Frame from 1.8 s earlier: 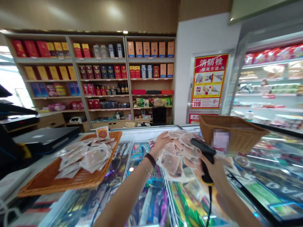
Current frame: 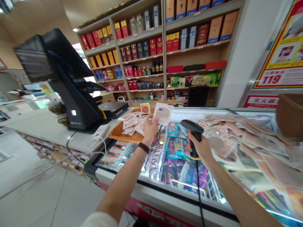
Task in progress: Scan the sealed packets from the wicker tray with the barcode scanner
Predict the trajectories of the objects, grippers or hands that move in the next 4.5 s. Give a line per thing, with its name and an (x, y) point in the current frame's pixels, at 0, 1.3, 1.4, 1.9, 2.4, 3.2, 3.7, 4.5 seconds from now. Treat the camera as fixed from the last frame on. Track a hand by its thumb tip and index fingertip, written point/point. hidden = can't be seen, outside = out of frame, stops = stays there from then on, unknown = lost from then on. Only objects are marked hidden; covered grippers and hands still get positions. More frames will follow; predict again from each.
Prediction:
black barcode scanner: (194, 131) (193, 133) (193, 132) (265, 134) (290, 144) (186, 132) (189, 132) (193, 131)
sealed snack packet: (162, 113) (172, 125) (172, 126) (193, 119) (214, 118) hidden hidden hidden
sealed snack packet: hidden (145, 126) (145, 126) (145, 126) (145, 126) (145, 126) (146, 125) (175, 126)
left hand: (158, 118)/(156, 116) (171, 129)/(168, 128) (171, 129)/(168, 128) (191, 122)/(188, 121) (205, 121)/(203, 116) (143, 134)/(140, 127) (143, 130)/(141, 128) (174, 130)/(173, 127)
right hand: (186, 132)/(190, 139) (186, 135)/(190, 143) (186, 134)/(190, 143) (250, 133)/(253, 146) (273, 141)/(274, 156) (179, 132)/(184, 139) (181, 134)/(186, 141) (185, 133)/(190, 142)

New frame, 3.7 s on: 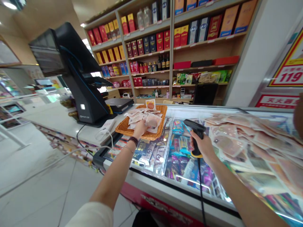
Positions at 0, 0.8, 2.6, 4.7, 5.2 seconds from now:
black barcode scanner: (196, 129) (201, 128) (298, 138) (188, 124) (187, 125)
sealed snack packet: (152, 121) (182, 123) (243, 132) (238, 139) (238, 139)
sealed snack packet: hidden hidden hidden (167, 113) (179, 115)
left hand: (149, 126)/(146, 124) (180, 127)/(179, 125) (227, 131)/(227, 121) (164, 118)/(165, 115) unknown
right hand: (189, 131)/(193, 138) (193, 130)/(197, 139) (280, 135)/(284, 149) (180, 126)/(184, 134) (181, 127)/(185, 135)

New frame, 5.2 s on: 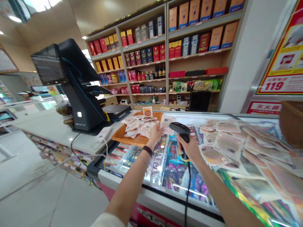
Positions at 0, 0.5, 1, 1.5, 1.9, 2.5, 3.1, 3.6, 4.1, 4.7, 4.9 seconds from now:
black barcode scanner: (182, 132) (185, 132) (246, 136) (284, 146) (212, 130) (176, 133) (177, 133) (196, 130) (193, 135) (194, 135) (198, 133)
sealed snack packet: (175, 122) (188, 124) (201, 125) (236, 127) hidden hidden hidden hidden hidden hidden hidden
sealed snack packet: hidden hidden (149, 129) (149, 129) (149, 129) (149, 129) (148, 125) (178, 125) (179, 129) stops
right hand: (176, 135)/(181, 142) (179, 134)/(184, 143) (235, 136)/(239, 147) (268, 144)/(272, 159) (204, 132)/(209, 141) (170, 135)/(174, 142) (171, 136)/(175, 142) (189, 132)/(193, 140) (188, 138)/(192, 146) (188, 138)/(193, 147) (192, 136)/(196, 144)

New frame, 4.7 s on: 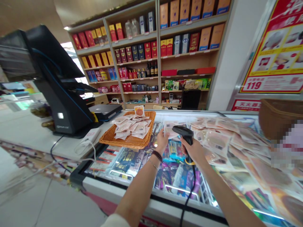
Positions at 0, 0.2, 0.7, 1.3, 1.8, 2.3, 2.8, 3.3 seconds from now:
black barcode scanner: (185, 134) (189, 132) (238, 127) (213, 124) (157, 126) (155, 131) (157, 130) (174, 129)
sealed snack packet: (171, 129) (172, 128) (209, 118) hidden hidden hidden hidden hidden
sealed snack packet: hidden hidden hidden hidden hidden hidden (134, 131) (153, 116)
left hand: (170, 134)/(168, 128) (172, 132)/(168, 128) (207, 122)/(203, 119) (170, 122)/(172, 120) (125, 127)/(119, 123) unknown
right hand: (179, 137)/(184, 146) (183, 135)/(187, 143) (228, 128)/(233, 136) (204, 126)/(208, 133) (151, 129)/(156, 134) (149, 133)/(154, 140) (151, 133)/(157, 139) (167, 131)/(173, 138)

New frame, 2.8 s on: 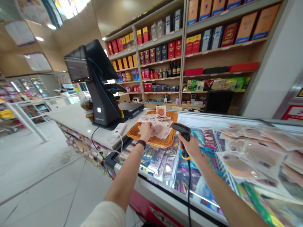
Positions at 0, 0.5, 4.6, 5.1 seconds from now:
black barcode scanner: (183, 132) (203, 133) (198, 136) (202, 135)
sealed snack packet: (157, 129) (177, 117) hidden hidden
sealed snack packet: hidden hidden (160, 135) (172, 120)
left hand: (154, 129)/(152, 128) (172, 119)/(172, 121) (166, 139)/(165, 134) (171, 124)/(171, 123)
right hand: (177, 134)/(181, 141) (196, 134)/(201, 143) (191, 137)/(195, 146) (194, 137)/(199, 144)

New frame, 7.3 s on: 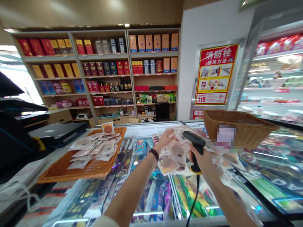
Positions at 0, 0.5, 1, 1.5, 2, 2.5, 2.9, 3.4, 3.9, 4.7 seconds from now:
black barcode scanner: (195, 143) (149, 142) (138, 150) (137, 151) (139, 151) (146, 145) (151, 146) (150, 147) (169, 143) (190, 140)
sealed snack packet: hidden hidden hidden (108, 152) (106, 148) (126, 134) (135, 142) (135, 142) (144, 138) (164, 136)
left hand: (177, 137)/(175, 130) (117, 143)/(119, 138) (112, 154)/(109, 153) (106, 159)/(109, 152) (103, 155)/(99, 153) (128, 139)/(126, 137) (137, 144)/(135, 144) (137, 146)/(134, 144) (146, 142)/(143, 140) (162, 141)/(162, 133)
right hand: (188, 144)/(193, 153) (142, 146)/(148, 152) (131, 154)/(137, 159) (131, 154)/(137, 160) (132, 155)/(138, 160) (139, 150)/(145, 158) (146, 150)/(151, 157) (147, 152)/(151, 157) (164, 145)/(168, 153) (183, 141)/(188, 151)

